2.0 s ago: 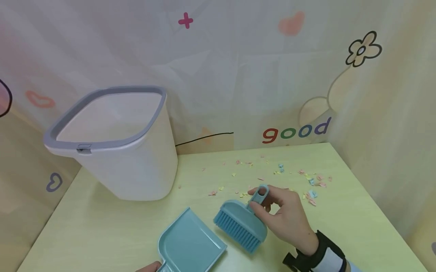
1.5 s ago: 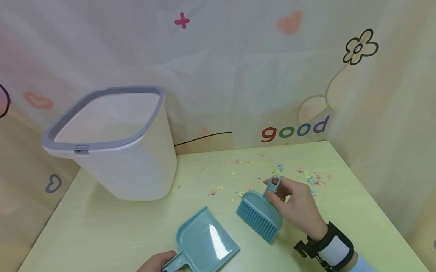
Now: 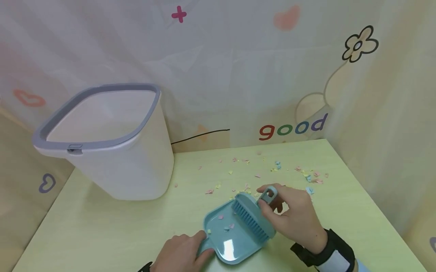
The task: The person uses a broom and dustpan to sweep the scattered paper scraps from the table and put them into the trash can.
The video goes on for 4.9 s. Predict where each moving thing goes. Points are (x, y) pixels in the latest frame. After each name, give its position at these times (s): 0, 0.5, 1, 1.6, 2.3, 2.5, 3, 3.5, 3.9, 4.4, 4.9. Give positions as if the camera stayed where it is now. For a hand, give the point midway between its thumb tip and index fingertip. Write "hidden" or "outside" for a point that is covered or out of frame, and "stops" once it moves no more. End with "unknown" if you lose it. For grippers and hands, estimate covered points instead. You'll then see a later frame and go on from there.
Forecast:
light blue dustpan: (231, 233) (227, 234) (225, 233) (224, 232) (218, 227) (218, 226) (219, 226) (218, 225) (217, 225) (202, 201) (171, 152)
small light blue hand broom: (255, 215) (257, 195) (251, 203) (250, 200) (238, 208) (241, 213) (248, 205) (244, 212) (241, 224) (272, 210) (277, 223)
colorful paper scraps: (222, 224) (217, 226) (215, 225) (214, 229) (209, 224) (209, 223) (209, 224) (208, 224) (209, 223) (191, 204) (157, 157)
left hand: (213, 244) (207, 245) (205, 244) (204, 243) (200, 238) (199, 237) (199, 236) (199, 236) (200, 233) (183, 214) (152, 169)
right hand: (260, 194) (257, 188) (249, 199) (253, 193) (243, 208) (246, 203) (251, 195) (242, 206) (245, 205) (275, 195) (275, 203)

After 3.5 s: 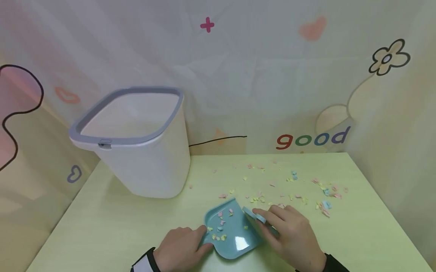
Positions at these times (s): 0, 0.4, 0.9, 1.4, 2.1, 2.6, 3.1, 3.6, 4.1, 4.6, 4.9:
light blue dustpan: (230, 230) (229, 229) (217, 204) (192, 154) (132, 99) (129, 96) (132, 92) (125, 93) (185, 165) (215, 207) (224, 224)
small light blue hand broom: (258, 219) (255, 230) (287, 220) (291, 233) (292, 232) (292, 232) (292, 232) (292, 232) (291, 230) (282, 194) (272, 187)
colorful paper scraps: (221, 227) (221, 227) (206, 205) (179, 158) (121, 107) (136, 121) hidden hidden hidden hidden hidden
left hand: (211, 238) (212, 235) (197, 215) (173, 169) (124, 117) (115, 114) (116, 110) (112, 128) (163, 187) (195, 214) (203, 227)
right hand: (256, 213) (260, 211) (291, 204) (290, 213) (291, 213) (291, 213) (291, 214) (291, 215) (291, 211) (288, 186) (278, 187)

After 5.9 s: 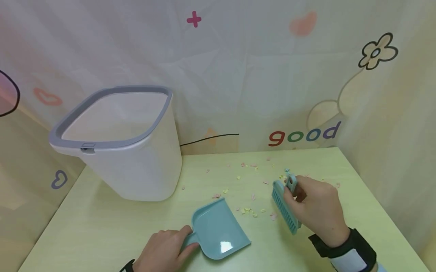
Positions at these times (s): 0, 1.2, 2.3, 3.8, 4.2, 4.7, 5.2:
light blue dustpan: (219, 230) (221, 233) (224, 235) (232, 245) (221, 236) (220, 235) (220, 233)
small light blue hand broom: (286, 203) (249, 207) (255, 183) (254, 190) (263, 200) (255, 233) (265, 219)
colorful paper scraps: (256, 212) (240, 217) (217, 244) (223, 251) (213, 243) (213, 244) (210, 239)
left hand: (200, 236) (199, 242) (205, 245) (209, 248) (203, 238) stops
right hand: (285, 186) (250, 205) (267, 183) (269, 183) (270, 189) (258, 206) (269, 196)

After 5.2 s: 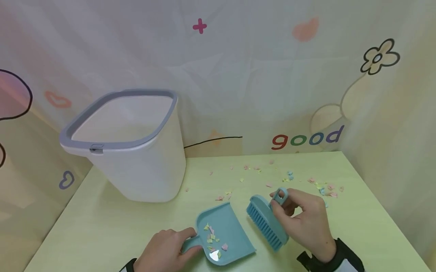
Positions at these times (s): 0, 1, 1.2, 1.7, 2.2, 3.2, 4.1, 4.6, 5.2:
light blue dustpan: (223, 234) (181, 138) (157, 112) (107, 91) (122, 105) (148, 158) (204, 246) stops
small light blue hand broom: (268, 220) (275, 218) (275, 218) (275, 219) (274, 218) (274, 218) (225, 182) (196, 183) (224, 186)
colorful paper scraps: (213, 240) (172, 152) (149, 130) (107, 118) hidden hidden hidden hidden hidden
left hand: (205, 236) (158, 157) (137, 135) (96, 118) (105, 125) (128, 186) (184, 257) (181, 262) (180, 260)
right hand: (272, 197) (275, 198) (275, 198) (273, 199) (273, 199) (275, 198) (242, 165) (215, 169) (245, 181)

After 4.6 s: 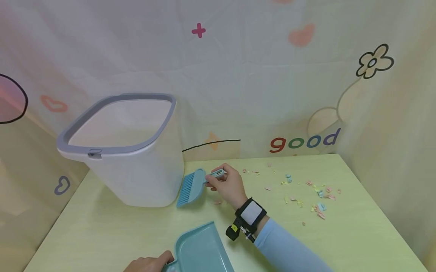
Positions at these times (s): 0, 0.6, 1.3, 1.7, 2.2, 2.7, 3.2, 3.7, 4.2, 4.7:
light blue dustpan: (202, 251) (202, 251) (201, 247) (209, 237) (212, 231) (220, 227) (228, 224) stops
small light blue hand broom: (195, 187) (223, 190) (256, 200) (246, 176) (244, 195) (264, 191) (263, 203) (255, 200) (258, 206) (280, 187)
colorful paper scraps: hidden hidden hidden (246, 214) (246, 214) (246, 214) (246, 214) (249, 214) (216, 235) (217, 235)
left hand: (181, 267) (180, 265) (182, 254) (191, 244) (193, 240) (200, 234) (206, 231) stops
right hand: (214, 172) (244, 184) (279, 190) (263, 177) (256, 195) (269, 179) (261, 190) (256, 194) (265, 184) (279, 174)

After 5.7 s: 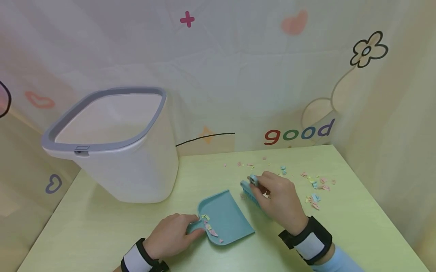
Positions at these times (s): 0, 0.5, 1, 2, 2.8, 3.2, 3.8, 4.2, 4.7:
light blue dustpan: (224, 218) (225, 218) (219, 206) (172, 121) (112, 113) (95, 94) (164, 159) (198, 196) (220, 233)
small light blue hand broom: (251, 190) (254, 196) (268, 201) (314, 240) (313, 239) (313, 239) (299, 212) (285, 167) (272, 154)
colorful paper scraps: (211, 229) (210, 228) (205, 216) (168, 156) hidden hidden hidden hidden hidden
left hand: (204, 225) (205, 224) (201, 215) (155, 157) (87, 139) (90, 145) (145, 195) (180, 218) (202, 244)
right hand: (254, 184) (257, 178) (270, 183) (312, 218) (311, 217) (312, 218) (308, 201) (295, 164) (278, 155)

